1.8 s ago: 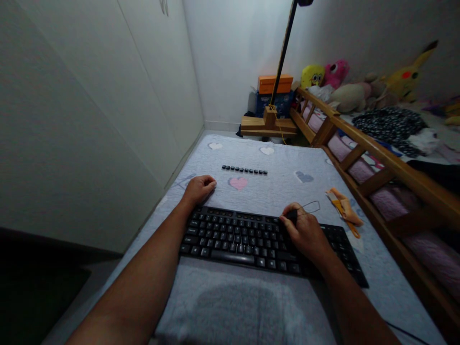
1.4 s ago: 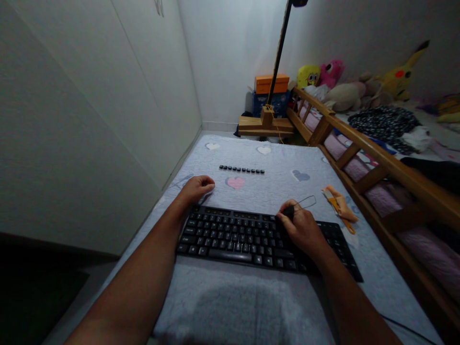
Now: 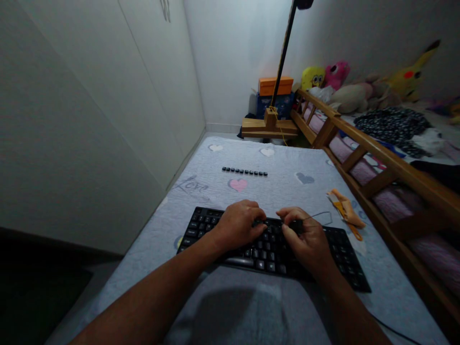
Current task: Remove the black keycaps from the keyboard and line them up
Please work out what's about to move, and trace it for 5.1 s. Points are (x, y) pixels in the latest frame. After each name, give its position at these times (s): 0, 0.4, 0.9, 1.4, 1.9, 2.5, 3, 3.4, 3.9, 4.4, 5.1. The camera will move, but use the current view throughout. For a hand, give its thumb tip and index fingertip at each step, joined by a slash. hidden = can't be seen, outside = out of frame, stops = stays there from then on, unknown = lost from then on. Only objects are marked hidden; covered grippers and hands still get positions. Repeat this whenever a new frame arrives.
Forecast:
wire keycap puller with black handle: (300, 223) (287, 229) (292, 194) (281, 170) (275, 167) (275, 167) (274, 167) (278, 165) (311, 187) (305, 223) (311, 227)
black keycap: (265, 221) (268, 223) (279, 196) (275, 176) (270, 175) stops
left hand: (264, 227)/(264, 223) (266, 225)/(267, 222) (236, 198)/(236, 195) (218, 186)/(215, 189) stops
right hand: (286, 225)/(285, 228) (275, 227)/(270, 219) (284, 199)/(281, 197) (278, 177)/(275, 177) (273, 175)/(271, 174) (273, 176)/(271, 174) (272, 176)/(271, 174) (273, 172)/(273, 170) (311, 176)/(296, 182) (301, 214)/(299, 215) (301, 224)/(295, 224)

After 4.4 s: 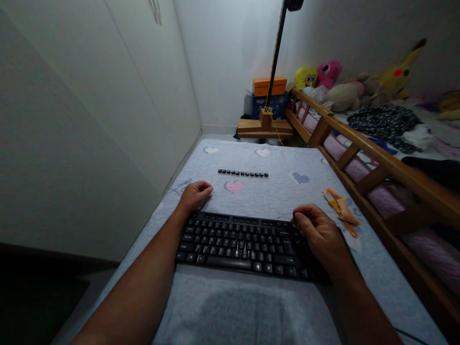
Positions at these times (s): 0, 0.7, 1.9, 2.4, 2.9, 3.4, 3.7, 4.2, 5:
right hand: (296, 214)/(294, 215) (296, 224)/(291, 224) (294, 226)/(291, 227) (293, 226)/(290, 226) (289, 227)/(287, 226) (286, 228)/(285, 228) (286, 228)/(285, 228) (287, 226)/(285, 227) (288, 225)/(287, 226)

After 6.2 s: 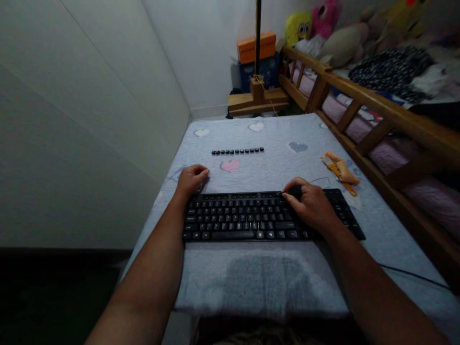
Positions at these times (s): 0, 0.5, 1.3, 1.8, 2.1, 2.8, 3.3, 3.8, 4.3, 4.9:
wire keycap puller with black handle: (297, 192) (297, 184) (294, 177) (296, 178) (291, 184) (299, 187) (288, 190) (298, 147) (277, 138) (272, 138)
black keycap: hidden hidden hidden hidden (267, 188) (266, 184) (269, 185) (281, 149) (270, 143) (266, 145)
left hand: (210, 170)/(209, 172) (210, 169)/(208, 172) (208, 170)/(206, 169) (264, 198)/(267, 186) (268, 197)/(270, 191) (266, 190)/(270, 186) (268, 191)/(271, 187) (209, 165)/(209, 163) (204, 166)/(204, 168) (206, 166)/(205, 168)
right hand: (286, 191)/(286, 195) (286, 188)/(286, 191) (284, 186)/(284, 185) (284, 185)/(284, 186) (278, 190)/(276, 191) (292, 190)/(283, 194) (274, 191)/(269, 188) (287, 154)/(284, 154) (274, 146)/(272, 146) (271, 147)/(268, 146)

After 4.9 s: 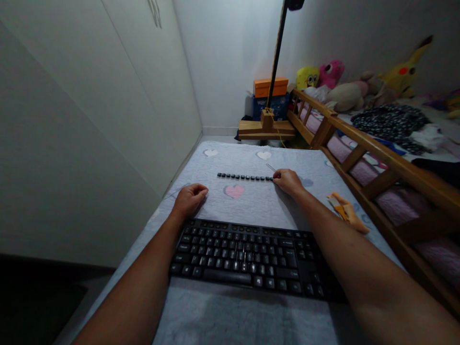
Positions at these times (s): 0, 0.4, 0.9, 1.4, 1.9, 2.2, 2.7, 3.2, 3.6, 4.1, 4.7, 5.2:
wire keycap puller with black handle: (277, 172) (277, 173) (309, 176) (349, 208) (348, 207) (378, 214) (322, 237) (311, 241) (312, 241) (312, 242) (311, 239) (306, 229)
left hand: (209, 192)/(208, 194) (209, 192)/(208, 193) (209, 193)/(208, 193) (210, 193)/(208, 194) (210, 194)/(208, 194) (210, 194)/(208, 194) (210, 193)/(208, 194) (210, 193)/(208, 194) (209, 193)/(208, 195) (210, 193)/(208, 194) (210, 194)/(208, 195) (223, 204)/(222, 200)
right hand: (276, 181)/(273, 179) (276, 181)/(273, 179) (307, 185)/(305, 181) (341, 214)/(341, 204) (342, 210)/(344, 211) (373, 200)/(360, 207) (308, 229)/(302, 235) (298, 239)/(298, 239) (300, 238)/(299, 239) (300, 239)/(299, 240) (301, 238)/(298, 237) (296, 234)/(295, 233)

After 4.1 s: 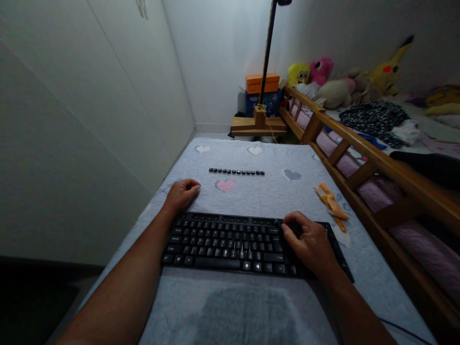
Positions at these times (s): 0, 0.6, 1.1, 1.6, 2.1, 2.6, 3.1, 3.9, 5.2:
wire keycap puller with black handle: (295, 228) (295, 225) (291, 217) (293, 219) (293, 219) (293, 217) (293, 215) (292, 218) (291, 211)
left hand: (201, 187)/(200, 189) (201, 189)/(200, 189) (213, 196)/(213, 193) (260, 220)/(262, 219) (260, 222)/(258, 225) stops
right hand: (285, 226)/(284, 227) (286, 225)/(284, 224) (282, 221)/(281, 221) (283, 221)/(282, 222) (282, 221)/(282, 223) (282, 220)/(282, 222) (283, 218)/(283, 219) stops

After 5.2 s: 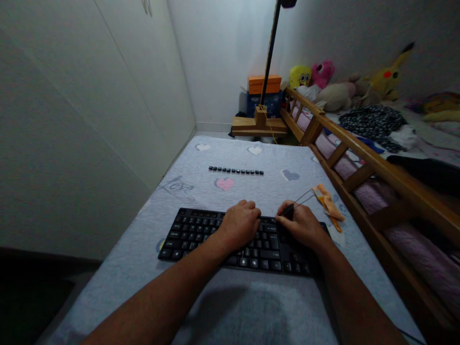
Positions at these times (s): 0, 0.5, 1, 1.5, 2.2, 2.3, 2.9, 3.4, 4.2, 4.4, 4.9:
wire keycap puller with black handle: (289, 210) (285, 214) (287, 207) (286, 211) (295, 212) (294, 211) (281, 220) (285, 178) (273, 167) stops
black keycap: hidden hidden hidden (267, 220) (269, 220) (269, 219) (269, 217) (275, 181) (267, 173) stops
left hand: (259, 220)/(258, 221) (259, 220)/(258, 221) (259, 221)/(257, 221) (267, 226)/(268, 218) (266, 224)/(268, 221) (266, 224)/(268, 220) (267, 222)/(268, 219) (263, 221)/(263, 222) stops
right hand: (278, 217)/(278, 217) (277, 220)/(275, 221) (277, 216)/(277, 216) (273, 218)/(272, 218) (285, 221)/(284, 224) (285, 220)/(284, 224) (273, 221)/(268, 218) (277, 183)/(276, 182) (268, 175)/(267, 173) stops

